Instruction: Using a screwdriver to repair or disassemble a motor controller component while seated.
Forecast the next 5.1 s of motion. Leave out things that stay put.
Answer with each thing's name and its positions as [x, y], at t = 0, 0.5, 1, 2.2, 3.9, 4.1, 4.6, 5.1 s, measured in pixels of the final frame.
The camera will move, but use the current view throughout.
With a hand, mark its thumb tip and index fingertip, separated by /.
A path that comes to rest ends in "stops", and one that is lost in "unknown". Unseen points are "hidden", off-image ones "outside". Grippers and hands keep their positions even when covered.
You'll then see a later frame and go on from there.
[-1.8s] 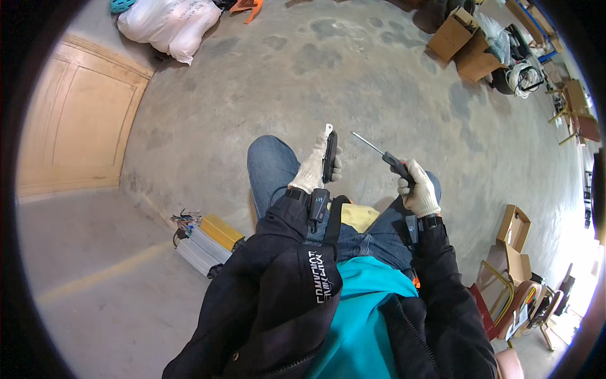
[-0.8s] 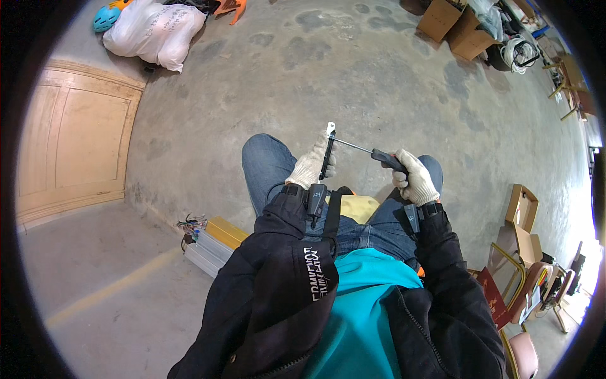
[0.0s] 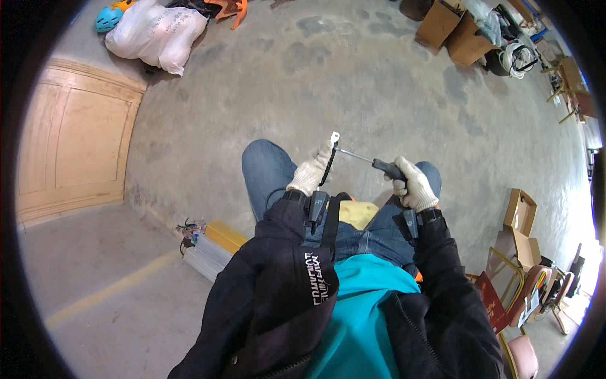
black and red handled screwdriver: [376, 163] [368, 177] [370, 176] [370, 177] [369, 173] stops
black controller end cover with metal bracket: [329, 159] [326, 175] [328, 173] stops
left hand: [328, 149]/[327, 163] [328, 170]/[322, 181] [327, 161]/[327, 177] [329, 163]/[325, 171] [326, 159]/[325, 177] [329, 160]/[326, 177] [327, 161]/[326, 172] [329, 158]/[328, 176]
right hand: [401, 158]/[394, 168] [392, 170]/[379, 189] [394, 168]/[381, 188] [391, 172]/[383, 187] [393, 167]/[382, 174] [392, 169]/[383, 174] [394, 170]/[384, 178] [396, 168]/[388, 171]

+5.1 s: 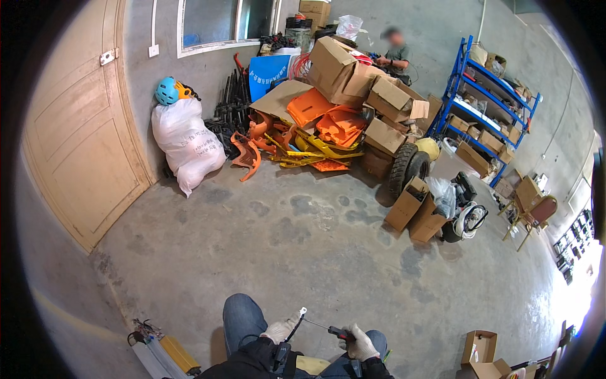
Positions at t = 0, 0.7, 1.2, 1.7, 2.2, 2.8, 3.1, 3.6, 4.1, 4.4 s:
left hand: [297, 315]/[292, 329] [295, 315]/[294, 329] [297, 318]/[290, 325] [295, 321]/[290, 322] [295, 316]/[290, 326] [293, 324]/[298, 314] [295, 321]/[293, 327] stops

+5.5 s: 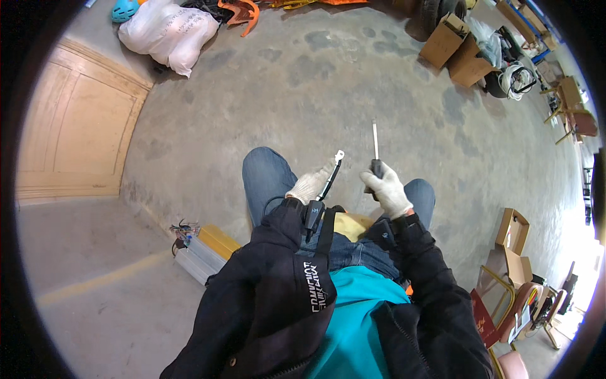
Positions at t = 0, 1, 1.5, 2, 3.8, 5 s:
black and red handled screwdriver: [376, 162] [347, 166] [349, 165] [349, 163] [402, 168] [377, 169]
left hand: [333, 162]/[327, 185] [335, 188]/[336, 180] [336, 183]/[340, 174] [336, 172]/[337, 176] [327, 158]/[330, 176] [324, 152]/[335, 171]
right hand: [364, 174]/[368, 174] [345, 172]/[352, 169] [346, 174]/[352, 170] [345, 170]/[353, 167] [388, 172]/[388, 177] [390, 179]/[383, 175]

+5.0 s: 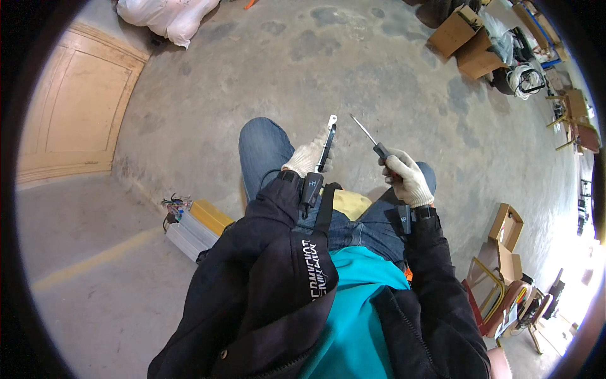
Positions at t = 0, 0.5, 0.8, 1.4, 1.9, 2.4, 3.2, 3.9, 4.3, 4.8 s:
black and red handled screwdriver: [378, 147] [369, 165] [368, 166] [368, 169] [367, 169] [367, 163] [368, 161] [367, 161] [369, 161] [381, 162]
black controller end cover with metal bracket: [327, 143] [327, 143] [327, 143] [328, 144] [328, 144] [327, 144] [327, 144] [328, 145] [329, 143] [345, 140]
left hand: [323, 125]/[334, 146] [323, 126]/[333, 149] [324, 125]/[334, 148] [325, 127]/[331, 149] [326, 127]/[332, 148] [325, 127]/[330, 149] [325, 127]/[328, 151] [325, 127]/[329, 151] [326, 128]/[331, 150] [345, 127]/[344, 145]
right hand: [392, 157]/[384, 153] [389, 167]/[379, 166] [387, 168]/[379, 169] [389, 165]/[379, 180] [385, 164]/[376, 177] [388, 158]/[379, 162] [392, 159]/[385, 163] [392, 160]/[383, 160] [394, 160]/[385, 158] [407, 154]/[393, 163]

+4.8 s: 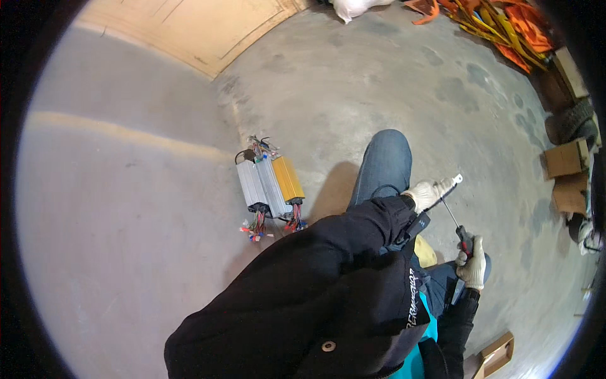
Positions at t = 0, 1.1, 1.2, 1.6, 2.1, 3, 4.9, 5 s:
black controller end cover with metal bracket: [443, 192] [433, 188] [433, 189] [434, 188] [434, 189] [432, 188] [431, 192] [430, 193]
left hand: [451, 182]/[438, 195] [437, 180]/[426, 192] [437, 183]/[426, 193] [442, 175]/[430, 194] [442, 175]/[430, 194] [438, 172]/[428, 193] [438, 176]/[427, 198] [437, 176]/[426, 198]

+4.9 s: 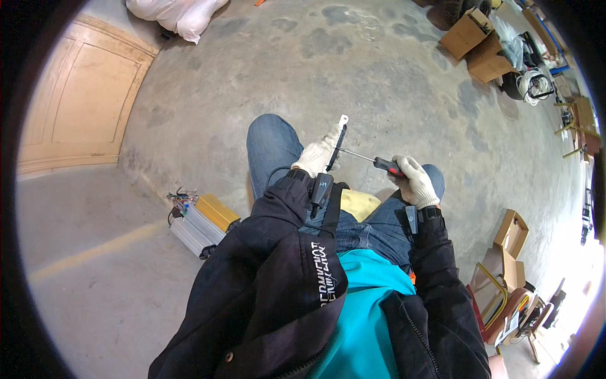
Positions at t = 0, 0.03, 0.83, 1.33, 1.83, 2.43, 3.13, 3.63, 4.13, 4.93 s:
black and red handled screwdriver: [377, 162] [376, 164] [399, 147] [343, 145] [344, 147] [384, 138] [412, 153] [414, 153] [387, 142] [376, 169]
left hand: [334, 126]/[339, 151] [334, 126]/[339, 151] [335, 137]/[335, 155] [334, 153]/[330, 150] [335, 159]/[329, 153] [332, 128]/[335, 142] [329, 126]/[336, 142] [332, 125]/[339, 144] [326, 120]/[340, 138] [328, 122]/[343, 139]
right hand: [403, 158]/[395, 157] [403, 158]/[395, 157] [381, 155]/[382, 159] [339, 153]/[346, 145] [343, 156]/[349, 147] [369, 148]/[371, 151] [397, 151]/[396, 156] [404, 147]/[402, 150] [397, 155]/[394, 147] [396, 173]/[389, 169]

